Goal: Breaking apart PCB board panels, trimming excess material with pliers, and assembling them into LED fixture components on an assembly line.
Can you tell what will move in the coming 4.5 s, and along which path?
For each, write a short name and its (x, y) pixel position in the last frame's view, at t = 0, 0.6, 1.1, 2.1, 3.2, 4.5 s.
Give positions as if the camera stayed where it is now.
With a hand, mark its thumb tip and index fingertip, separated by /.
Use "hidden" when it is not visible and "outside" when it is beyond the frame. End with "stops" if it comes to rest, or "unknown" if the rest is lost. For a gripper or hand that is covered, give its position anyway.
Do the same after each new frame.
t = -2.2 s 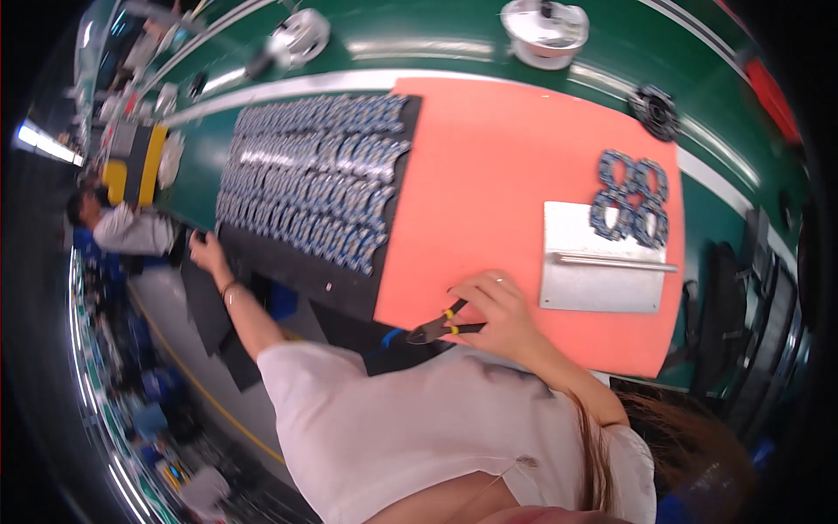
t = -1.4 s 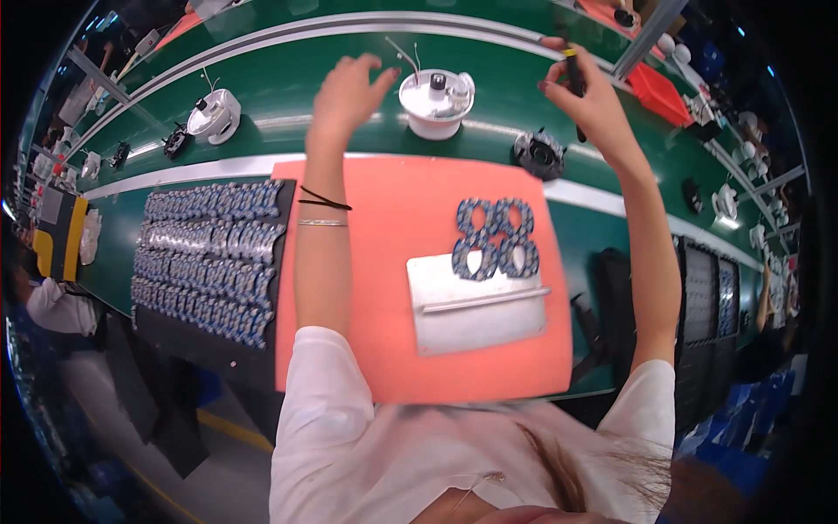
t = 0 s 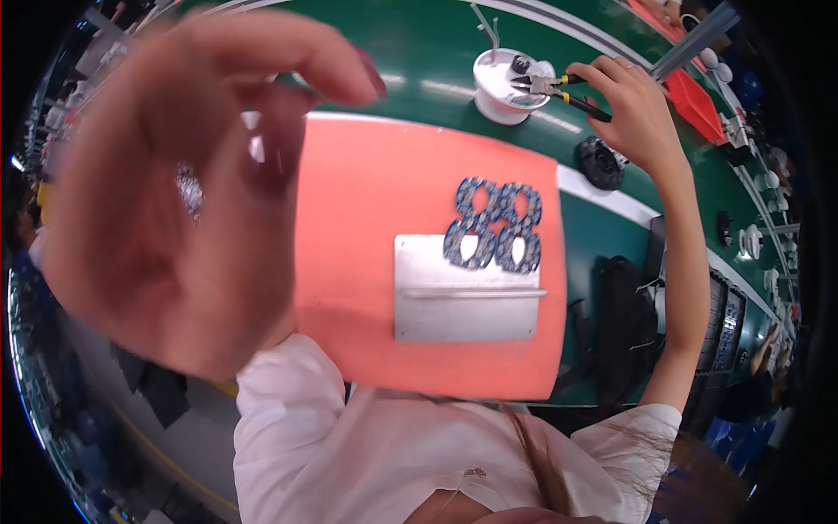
black and yellow cutting pliers: (557, 89) (524, 170) (547, 150) (643, 141) (611, 142) (394, 204)
blue figure-eight PCB panel: (471, 224) (471, 224) (471, 224) (563, 155) (500, 186) hidden
left hand: (220, 142)/(272, 93) (297, 379)/(306, 381) (449, 224)/(433, 181) (545, 214)/(559, 106) (438, 84)/(471, 115) (170, 289)/(172, 286)
right hand: (596, 105)/(579, 69) (551, 184)/(546, 156) (568, 188)/(571, 137) (596, 151)/(613, 127) (556, 159)/(560, 133) (425, 220)/(416, 204)

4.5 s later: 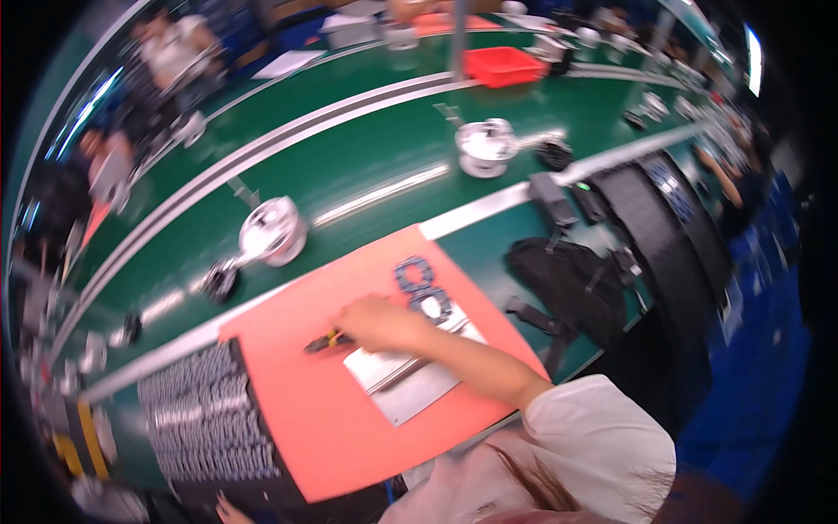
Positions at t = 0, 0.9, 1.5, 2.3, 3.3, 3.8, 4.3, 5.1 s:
black and yellow cutting pliers: (330, 341) (347, 322) (353, 273) (340, 165) (391, 201) (362, 316) (398, 334) (413, 324)
left hand: (217, 495)/(218, 492) (167, 484)/(179, 487) (159, 489)/(159, 483) (315, 194)/(313, 188) (322, 487)/(327, 474) (340, 512)/(338, 510) (212, 496)/(210, 500) (197, 496)/(195, 497)
right hand: (358, 337)/(345, 331) (364, 328)/(350, 310) (369, 284)/(353, 261) (361, 142)/(344, 144) (409, 204)/(380, 190) (398, 295)/(348, 298) (427, 320)/(378, 322) (437, 317)/(395, 310)

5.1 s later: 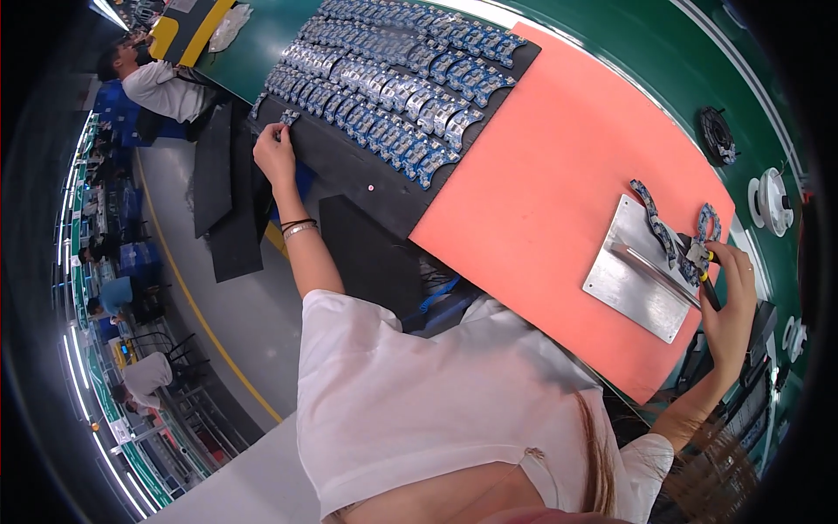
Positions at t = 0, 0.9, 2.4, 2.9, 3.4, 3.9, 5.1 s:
black and yellow cutting pliers: (703, 266) (693, 269) (773, 217) (789, 227) (795, 234) (797, 221) (793, 220)
blue figure-eight PCB panel: (653, 221) (653, 221) (664, 226) (664, 224) (670, 227) (582, 177) (591, 174)
curved blue PCB piece: (287, 121) (265, 103) hidden hidden hidden hidden hidden
left hand: (284, 125)/(281, 125) (267, 107)/(264, 108) (637, 212)/(638, 184) (663, 224)/(646, 184) (666, 215)/(655, 199) (578, 164)/(555, 155) (590, 165)/(582, 151)
right hand: (712, 287)/(716, 246) (704, 286)/(708, 245) (767, 225)/(779, 205) (783, 239)/(799, 222) (788, 243)/(803, 231) unknown

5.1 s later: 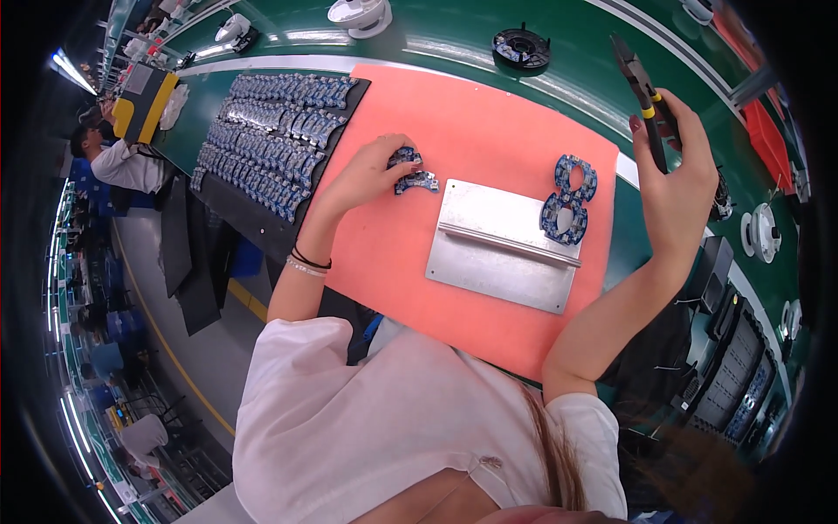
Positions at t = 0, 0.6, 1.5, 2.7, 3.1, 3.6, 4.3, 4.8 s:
black and yellow cutting pliers: (647, 102) (643, 104) (620, 117) (593, 245) (609, 261) (622, 244) (631, 269) (622, 260)
blue figure-eight PCB panel: (411, 172) (415, 173) (219, 193) hidden hidden (224, 190) (209, 185) hidden
left hand: (416, 165)/(412, 156) (417, 173)/(422, 156) (218, 187)/(214, 185) (312, 81)/(311, 74) (214, 186)/(209, 183) (225, 191)/(220, 187) (214, 185)/(209, 182) (211, 180)/(206, 175)
right hand: (641, 122)/(656, 92) (638, 122)/(654, 90) (618, 126)/(621, 92) (589, 279)/(619, 247) (603, 273)/(623, 243) (612, 247)/(625, 222) (625, 273)/(636, 246) (616, 270)/(631, 238)

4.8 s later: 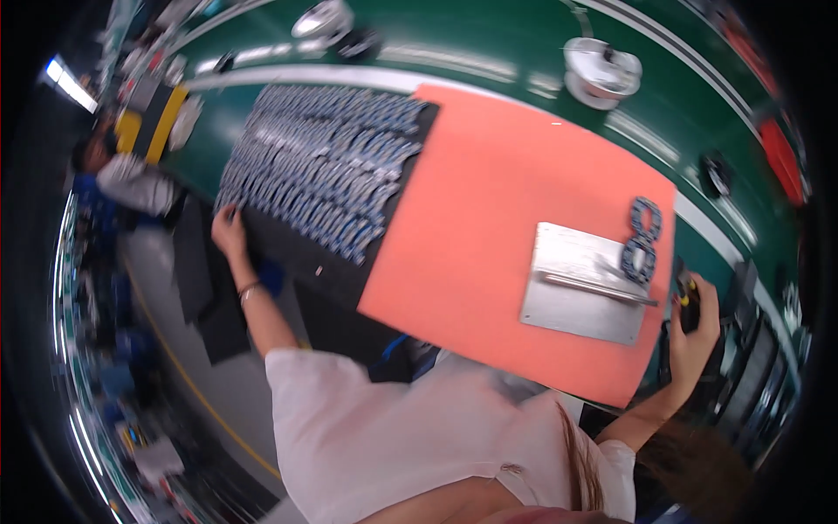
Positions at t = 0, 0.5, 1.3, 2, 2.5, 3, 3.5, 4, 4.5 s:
black and yellow cutting pliers: (685, 296) (721, 103) (643, 71) hidden hidden hidden hidden (766, 207) (702, 161)
blue figure-eight PCB panel: (640, 240) (640, 240) (640, 240) (640, 240) (640, 240) (640, 240) (640, 240) (618, 228) (660, 180)
left hand: (237, 210)/(231, 204) (581, 37)/(580, 6) (609, 58)/(603, 58) (511, 339)/(503, 337) (363, 323)/(364, 326) (354, 317)/(351, 320) (651, 229)/(639, 202) (635, 214)/(641, 195) (646, 148)/(643, 84)
right hand: (680, 304)/(693, 277) (733, 121)/(737, 94) (669, 77)/(658, 63) unknown

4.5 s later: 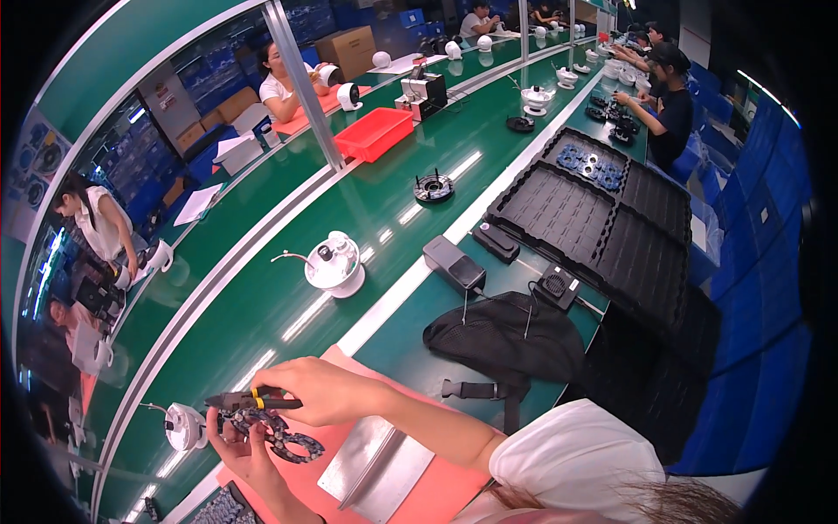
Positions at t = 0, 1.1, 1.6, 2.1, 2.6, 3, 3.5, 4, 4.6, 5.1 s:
black and yellow cutting pliers: (253, 400) (253, 440) (304, 413) (267, 403) (270, 421) (251, 405) (259, 454) (253, 457) (259, 403) (275, 361)
blue figure-eight PCB panel: (268, 432) (287, 467) (230, 490) (243, 474) (277, 456) (263, 443) (277, 477) (284, 482) (268, 436) (230, 477)
left hand: (255, 421)/(214, 402) (218, 451)/(251, 433) (190, 469)/(214, 478) (226, 458)/(248, 477) (288, 443)/(282, 458) (277, 438)/(275, 437) (197, 447)/(241, 425) (196, 455)/(230, 419) (278, 445)/(270, 427) (238, 486)/(225, 479)
right hand: (273, 415)/(265, 394) (269, 451)/(262, 435) (331, 406)/(321, 401) (293, 408)/(284, 396) (279, 445)/(261, 428) (260, 438)/(249, 420) (274, 465)/(254, 453) (267, 465)/(257, 454) (263, 427)/(252, 413) (270, 378)/(257, 363)

